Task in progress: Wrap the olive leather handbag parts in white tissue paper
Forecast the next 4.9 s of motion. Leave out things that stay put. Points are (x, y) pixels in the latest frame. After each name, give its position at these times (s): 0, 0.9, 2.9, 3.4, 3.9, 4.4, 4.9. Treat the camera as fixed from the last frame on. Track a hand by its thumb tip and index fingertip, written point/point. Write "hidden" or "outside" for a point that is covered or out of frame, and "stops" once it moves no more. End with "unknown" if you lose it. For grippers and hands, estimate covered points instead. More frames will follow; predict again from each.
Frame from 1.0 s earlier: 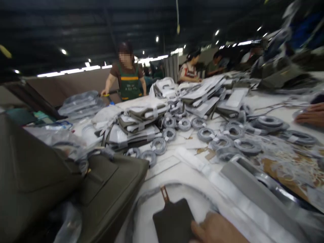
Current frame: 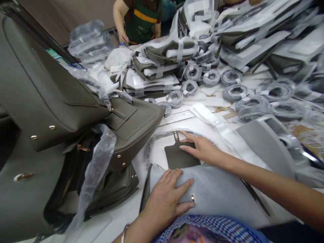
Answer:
olive handbag with tissue cover: (197, 186) (193, 201) (196, 200) (196, 198) (196, 196) (189, 193) (191, 194)
flat white foam pad: hidden hidden (177, 122) (188, 107) (218, 109) (186, 199) (186, 204)
left hand: (194, 208)/(193, 181) (193, 213)/(188, 190) (195, 239)/(200, 221) unknown
right hand: (182, 145)/(179, 130) (206, 197)/(190, 202) (192, 131)/(189, 128) (206, 104)/(206, 98) (274, 118)/(250, 105) (221, 209)/(194, 205) (219, 213)/(193, 206)

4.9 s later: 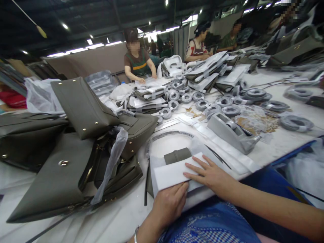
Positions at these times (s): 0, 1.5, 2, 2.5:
right hand: (202, 177)/(184, 174) outside outside outside

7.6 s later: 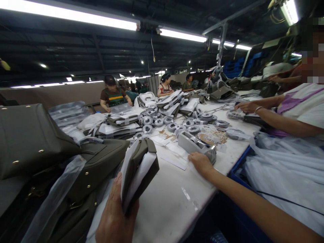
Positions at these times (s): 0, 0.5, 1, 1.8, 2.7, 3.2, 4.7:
olive handbag with tissue cover: (136, 177) (136, 177) (137, 177) (145, 187) (150, 192) stops
flat white foam pad: (122, 179) (123, 175) (125, 172) (134, 190) (144, 197) stops
white foam roll: (139, 177) (140, 177) (140, 178) (171, 179) hidden hidden hidden
white tissue paper strip: (173, 159) (175, 161) (172, 171) (188, 241) (165, 168) hidden (173, 180)
right hand: (191, 160)/(191, 162) (186, 163)/(189, 161) (181, 180)/(180, 180) (168, 188)/(166, 185) (156, 162)/(159, 158) unknown

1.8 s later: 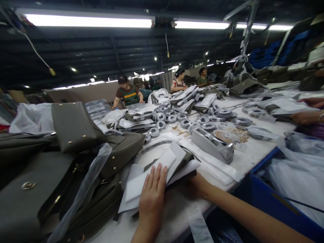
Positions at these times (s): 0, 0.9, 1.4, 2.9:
olive handbag with tissue cover: (159, 175) (164, 180) stops
flat white foam pad: (150, 175) (158, 184) stops
white tissue paper strip: (198, 224) (177, 161) hidden (186, 168)
left hand: (159, 185)/(165, 169) (174, 193)/(178, 182) (174, 197)/(179, 183) (173, 191)/(178, 181)
right hand: (181, 179)/(178, 177) (169, 155)/(171, 152) unknown

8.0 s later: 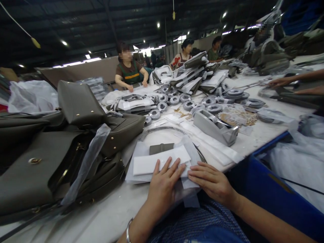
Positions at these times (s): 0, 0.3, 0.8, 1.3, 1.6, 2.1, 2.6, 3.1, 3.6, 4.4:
white tissue paper strip: (189, 189) (190, 191) (189, 182) (190, 198) (194, 204) (190, 191) (191, 196) (192, 198) (193, 208) (182, 160)
left hand: (173, 181)/(186, 165) (183, 183)/(188, 168) (178, 178)/(187, 167) (179, 177)/(187, 167) (179, 177)/(187, 167) (178, 179)/(186, 166) (181, 176)/(187, 168) (181, 176)/(186, 168) (181, 175)/(187, 167) (178, 173)/(182, 170)
right hand: (199, 181)/(189, 178) (199, 183)/(190, 180) (202, 203)/(190, 198) (203, 214)/(190, 210) (201, 215)/(195, 204) (197, 183)/(190, 182) (198, 185)/(191, 182) (199, 201)/(188, 197) (202, 207)/(188, 206) (180, 158)/(185, 159)

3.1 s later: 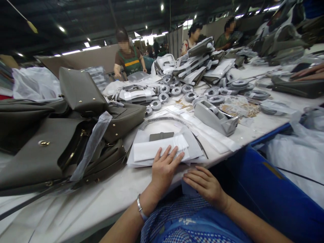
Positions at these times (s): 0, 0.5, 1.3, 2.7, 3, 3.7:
white tissue paper strip: (187, 181) (187, 187) (179, 147) stops
piece of clear tape: hidden hidden hidden (218, 110) (234, 116) (243, 132)
left hand: (178, 161)/(184, 154) (178, 161)/(184, 153) (175, 158)/(179, 156) (169, 158)/(180, 153) unknown
right hand: (194, 183)/(184, 180) (195, 186)/(183, 186) (178, 146)/(183, 147) (217, 106)/(220, 112) (235, 107)/(238, 115) (247, 129)/(245, 132)

